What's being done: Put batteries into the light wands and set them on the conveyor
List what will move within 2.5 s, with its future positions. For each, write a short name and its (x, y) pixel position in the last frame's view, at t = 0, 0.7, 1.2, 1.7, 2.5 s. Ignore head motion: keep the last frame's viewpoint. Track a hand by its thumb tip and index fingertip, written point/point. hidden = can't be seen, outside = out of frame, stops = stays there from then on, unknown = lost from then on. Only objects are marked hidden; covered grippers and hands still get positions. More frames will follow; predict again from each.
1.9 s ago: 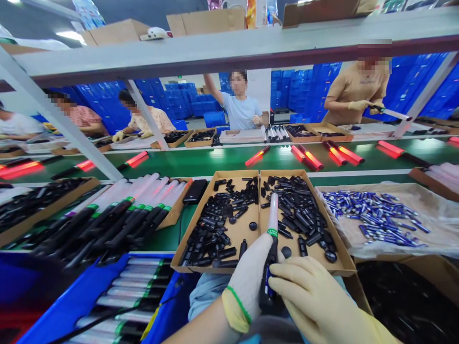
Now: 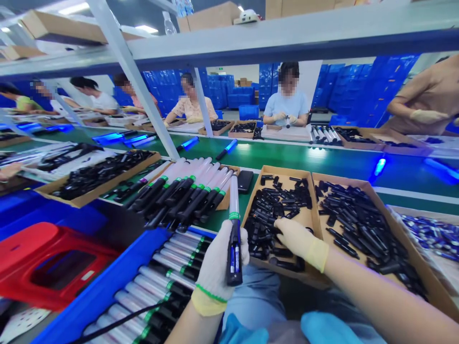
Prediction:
light wand with black handle: (235, 227) (249, 223) (273, 225) (282, 228) (307, 228)
blue and silver battery: (232, 261) (244, 257) (268, 264) (279, 268) hidden
blue and silver battery: (237, 260) (250, 258) (274, 265) (284, 269) hidden
black plastic battery cover: hidden (288, 231) (309, 235) (303, 249) (314, 275)
left hand: (231, 223)/(240, 230) (245, 220)/(257, 230) (269, 222)/(281, 231) (278, 226)/(289, 236) (306, 239)/(304, 233)
right hand: (279, 235)/(276, 231) (297, 231)/(293, 229) (326, 230)/(322, 234) (302, 253)/(305, 245) (321, 268)/(314, 262)

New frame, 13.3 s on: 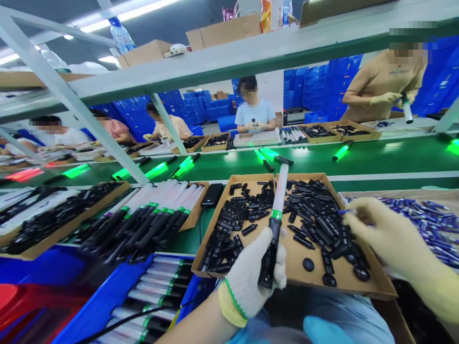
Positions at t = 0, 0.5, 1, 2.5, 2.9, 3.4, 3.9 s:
light wand with black handle: (275, 223) (272, 223) (288, 232) (296, 247) (293, 249) (302, 252) (301, 249)
blue and silver battery: (345, 211) (276, 263) (285, 278) (288, 288) (285, 291) (294, 291) hidden
blue and silver battery: hidden hidden hidden hidden hidden (330, 247) (311, 283)
left hand: (266, 229)/(285, 233) (269, 236)/(283, 235) (284, 242)/(298, 256) (297, 254)/(305, 258) (293, 257)/(303, 260) (298, 252)/(317, 267) (300, 254)/(307, 261)
right hand: (345, 218)/(344, 215) (286, 269)/(277, 263) (297, 241)/(294, 241) (451, 258)/(429, 252) (355, 219)/(364, 220) (338, 248)/(328, 234) (308, 277)/(306, 274)

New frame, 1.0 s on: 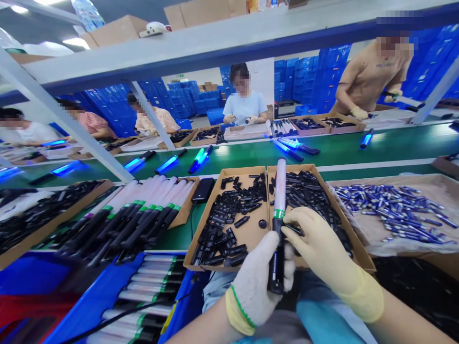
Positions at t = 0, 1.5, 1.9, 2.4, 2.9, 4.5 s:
light wand with black handle: (278, 223) (287, 236) (283, 238) (292, 240) (291, 238) (266, 241)
blue and silver battery: (275, 267) (279, 276) (276, 279) (285, 277) hidden hidden
blue and silver battery: hidden hidden hidden (318, 234) (300, 269) hidden
left hand: (275, 233)/(288, 244) (287, 243)/(295, 246) (284, 246)/(293, 248) (288, 240)/(306, 253) (290, 242)/(297, 248) (259, 246)/(264, 252)
right hand: (287, 230)/(284, 231) (421, 236)/(403, 232) (341, 207)/(349, 208) (325, 235)/(316, 222) (298, 263)/(296, 260) (281, 286)/(254, 282)

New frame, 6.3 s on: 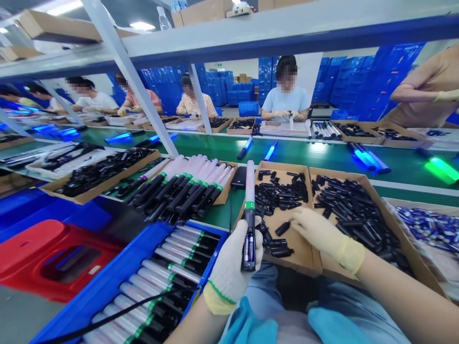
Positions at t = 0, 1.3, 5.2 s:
left hand: (245, 221)/(260, 220) (242, 221)/(257, 219) (335, 228)/(347, 239)

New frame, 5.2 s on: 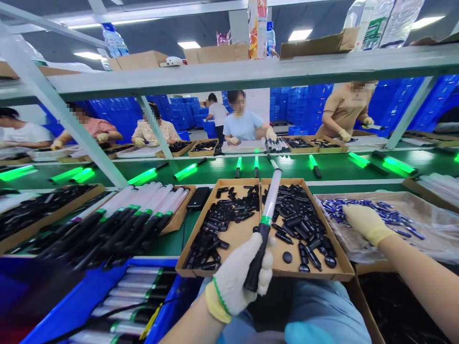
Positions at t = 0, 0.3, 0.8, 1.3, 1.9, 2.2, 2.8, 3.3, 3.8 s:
light wand with black handle: (265, 227) (269, 235) (274, 241) (257, 239) (253, 238) (255, 239) (253, 240) (280, 243) (275, 238)
blue and silver battery: hidden (328, 222) (289, 259) (273, 254) (255, 274) (253, 282) (252, 276) (272, 270) hidden
blue and silver battery: hidden hidden hidden hidden hidden hidden hidden (307, 251) (282, 275)
left hand: (259, 234)/(273, 242) (262, 239)/(278, 249) (276, 259)/(282, 269) (269, 261)/(272, 254) (250, 238)/(260, 249) (254, 239)/(260, 253) (255, 242)/(262, 244) (276, 237)/(286, 254) (274, 238)/(284, 248)
right hand: (345, 212)/(348, 214) (334, 224)/(333, 220) (297, 250)/(288, 253) (280, 245)/(273, 251) (268, 282)/(258, 279) (265, 289)/(257, 290) (355, 219)/(352, 225) (314, 245)/(305, 242) (287, 283)/(280, 276)

